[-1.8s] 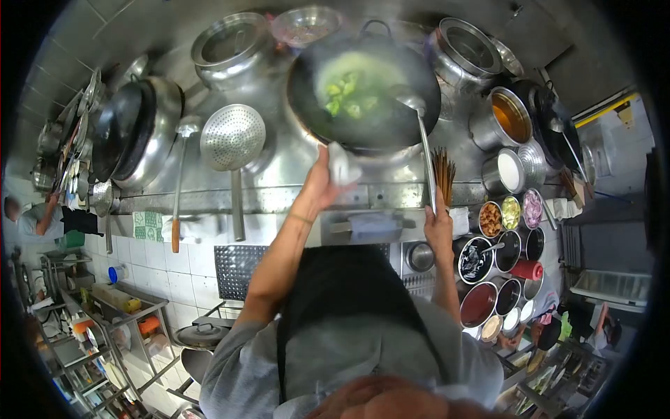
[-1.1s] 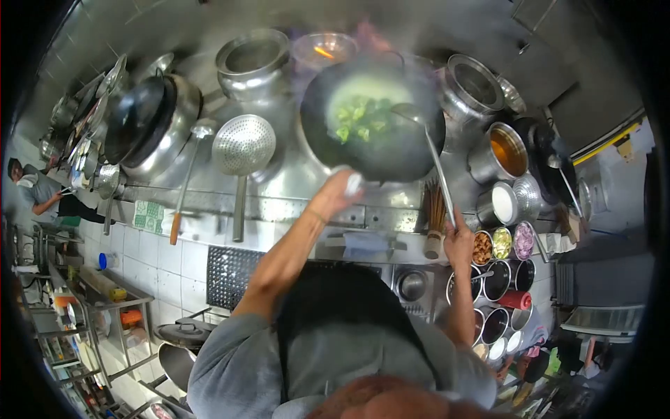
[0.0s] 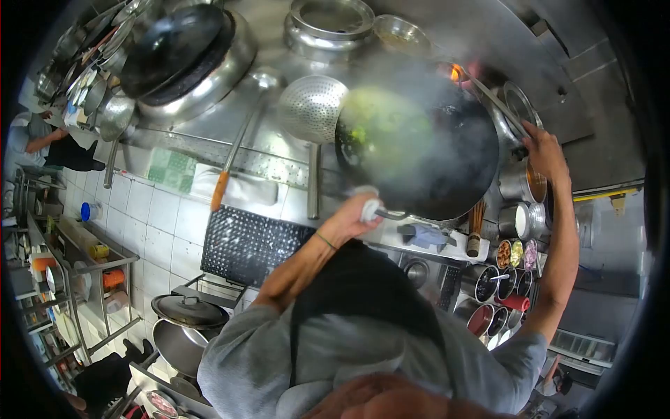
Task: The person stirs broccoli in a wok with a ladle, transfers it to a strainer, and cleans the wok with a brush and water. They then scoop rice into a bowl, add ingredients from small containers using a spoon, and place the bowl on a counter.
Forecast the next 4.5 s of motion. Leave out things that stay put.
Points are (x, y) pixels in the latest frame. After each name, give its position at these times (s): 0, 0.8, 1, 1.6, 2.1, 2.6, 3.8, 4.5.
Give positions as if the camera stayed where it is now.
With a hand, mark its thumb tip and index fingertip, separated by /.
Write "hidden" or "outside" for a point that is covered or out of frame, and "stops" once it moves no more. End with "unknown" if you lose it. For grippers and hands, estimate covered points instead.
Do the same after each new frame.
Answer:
black wok: (417, 141) (410, 103) (414, 85) (433, 103) (452, 128) (446, 119) (451, 123) (451, 123)
long steel ladle with dark wooden handle: (496, 102) (434, 10) outside (532, 54) (531, 188) (392, 195) (501, 183) (511, 199)
white folded cloth: (368, 206) (346, 182) (353, 179) (399, 193) (441, 180) (439, 182) (378, 217) (381, 216)
broccoli florets: (385, 131) (327, 110) (321, 109) (322, 119) (322, 119) (322, 119) (322, 119) (328, 119)
left hand: (378, 198)/(376, 203) (349, 173)/(356, 185) (357, 167)/(373, 176) (411, 187)/(417, 192) (449, 175)/(448, 179) (448, 172)/(449, 188) (389, 223)/(380, 204) (333, 178)/(347, 178)
right hand: (529, 140)/(527, 121) (475, 16)/(462, 3) outside (558, 80)/(550, 57) (523, 230)/(525, 216) (427, 230)/(420, 203) (508, 231)/(503, 208) (495, 230)/(508, 221)

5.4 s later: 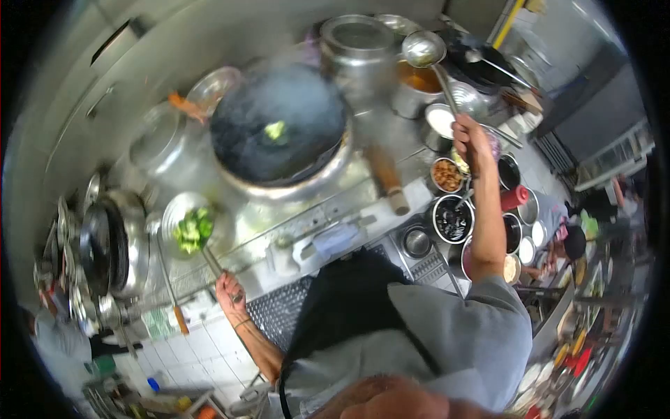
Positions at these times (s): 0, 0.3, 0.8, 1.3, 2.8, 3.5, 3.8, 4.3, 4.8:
long steel ladle with dark wooden handle: (448, 97) (381, 118) (315, 151) (334, 134) (514, 258) (550, 233) (544, 195) (331, 148) (324, 140)
perforated steel strainer: (193, 230) (181, 220) (231, 143) (166, 193) (191, 218) stops
broccoli florets: (193, 229) (181, 219) (235, 132) (279, 133) (279, 133) (279, 133) (279, 133) (279, 133) (279, 139)
left hand: (222, 275)/(226, 271) (216, 288)/(218, 279) (264, 194)/(262, 198) (212, 253)/(211, 247) (222, 208)/(211, 199) (244, 239)/(241, 232) (280, 219)/(281, 216) (308, 172)/(302, 179) (301, 180)/(297, 186)
right hand: (459, 116)/(461, 121) (408, 137)/(410, 138) (328, 178)/(327, 161) (355, 174)/(352, 149) (520, 255)/(517, 253) (551, 251)/(548, 257) (560, 239)/(556, 239) (356, 170)/(354, 171) (353, 195)/(355, 169)

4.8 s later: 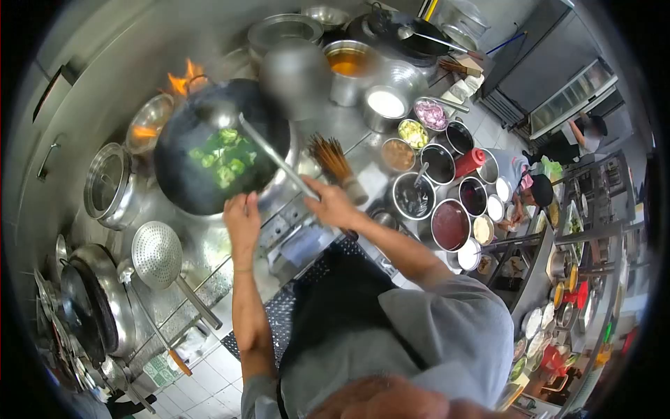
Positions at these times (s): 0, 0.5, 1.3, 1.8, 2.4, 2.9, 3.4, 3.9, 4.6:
long steel ladle with dark wooden handle: (267, 150) (326, 50) (419, 59) (415, 118) (407, 128) (407, 128) (407, 127) (408, 129) (412, 132)
left hand: (253, 195)/(251, 202) (258, 181)/(256, 188) (406, 256)/(402, 249) (374, 130)/(382, 110) stops
right hand: (308, 198)/(304, 171) (332, 67)/(331, 63) (427, 72)/(432, 77) (421, 143)/(426, 134) (410, 163)/(416, 149) (410, 165)/(418, 149) (413, 162)/(419, 149) stops

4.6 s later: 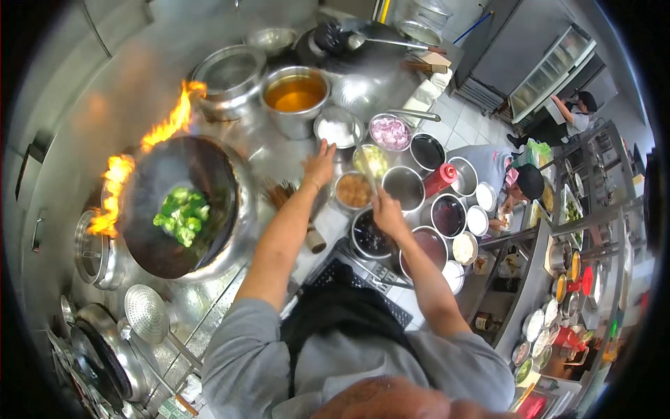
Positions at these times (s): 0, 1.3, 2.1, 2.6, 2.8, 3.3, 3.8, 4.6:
long steel ladle with dark wooden handle: (363, 164) (371, 172) (188, 235) (185, 228) (194, 247) (230, 229) (232, 243) (202, 232)
white folded cloth: (228, 324) (228, 324) (218, 335) (193, 375) (194, 351) (192, 279) (201, 265) (206, 284)
broccoli florets: (182, 215) (182, 215) (183, 218) (187, 213) (178, 221) (183, 219) (176, 216) (172, 206)
left hand: (328, 164)/(333, 145) (249, 321)/(228, 324) (234, 333)/(219, 331) (192, 381)/(195, 343) (188, 346)/(196, 321) (177, 273)/(191, 261) (197, 253)/(201, 251) (199, 270)/(204, 270)
right hand: (374, 198)/(377, 183) (404, 184)/(397, 192) (216, 253)/(211, 232) (218, 244)/(208, 227) (235, 252)/(216, 240) (284, 251)/(267, 235) (293, 253)/(268, 242) (241, 237)/(226, 223)

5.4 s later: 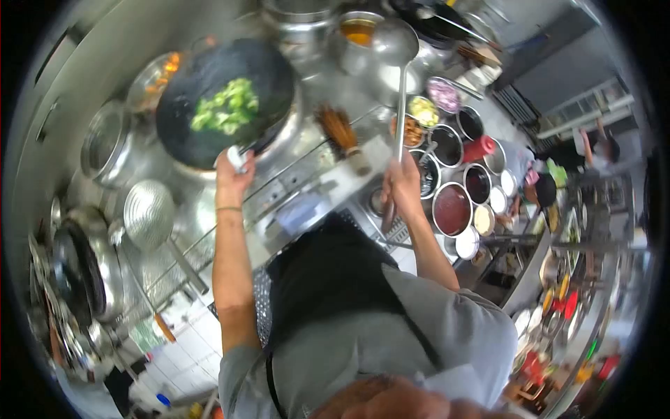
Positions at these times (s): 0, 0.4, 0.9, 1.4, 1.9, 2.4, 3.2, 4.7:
black wok: (225, 105) (225, 101) (225, 102) (224, 109) (224, 114) (223, 106) (228, 119) (343, 171)
long steel ladle with dark wooden handle: (401, 115) (416, 115) (425, 105) (318, 115) (267, 128) (314, 133) (293, 137) (388, 259)
white folded cloth: (236, 159) (234, 159) (240, 159) (243, 163) (242, 166) (247, 159) (263, 190) (292, 268)
broccoli florets: (226, 107) (227, 105) (223, 107) (223, 122) (215, 119) (220, 120) (215, 117) (350, 180)
left hand: (232, 147)/(238, 147) (229, 146)/(241, 146) (226, 135)/(242, 142) (238, 150)/(241, 153) (238, 155)/(242, 157) (239, 147)/(245, 152) (255, 178)/(260, 183) (300, 258)/(299, 263)
right hand: (393, 159)/(396, 147) (412, 131)/(407, 135) (434, 135)/(430, 139) (337, 163)/(335, 156) (315, 136)/(302, 119) (377, 154)/(361, 133) (350, 152)/(334, 132) (385, 275)/(387, 280)

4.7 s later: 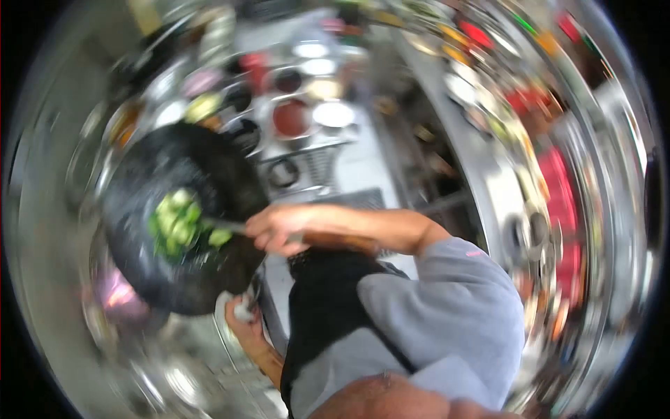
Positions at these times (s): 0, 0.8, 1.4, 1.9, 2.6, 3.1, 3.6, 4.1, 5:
black wok: (186, 218) (463, 190) (471, 200) (438, 213) (412, 242) (438, 239) (444, 237) (442, 232) (352, 231)
long steel ladle with dark wooden handle: (232, 226) (554, 243) (546, 263) (516, 252) (422, 280) (517, 280) (541, 275) (452, 276) (545, 267)
white folded cloth: (240, 309) (407, 252) (430, 248) (396, 272) (376, 290) (391, 288) (399, 287) (410, 279) (330, 334)
broccoli florets: (177, 222) (538, 170) (536, 237) stops
left hand: (233, 297)/(239, 300) (414, 248)/(412, 255) (435, 245)/(434, 250) (402, 267)/(402, 271) (385, 285)/(381, 287) (400, 284)/(397, 289) (408, 282)/(404, 285) (416, 274)/(414, 276) (330, 323)/(333, 329)
right hand: (251, 235)/(257, 235) (551, 270)/(549, 263) (534, 276)/(543, 271) (511, 278)/(510, 265) (433, 301)/(426, 295) (515, 307)/(512, 295) (528, 289)/(540, 283) (453, 299)/(449, 287) (532, 279)/(541, 275)

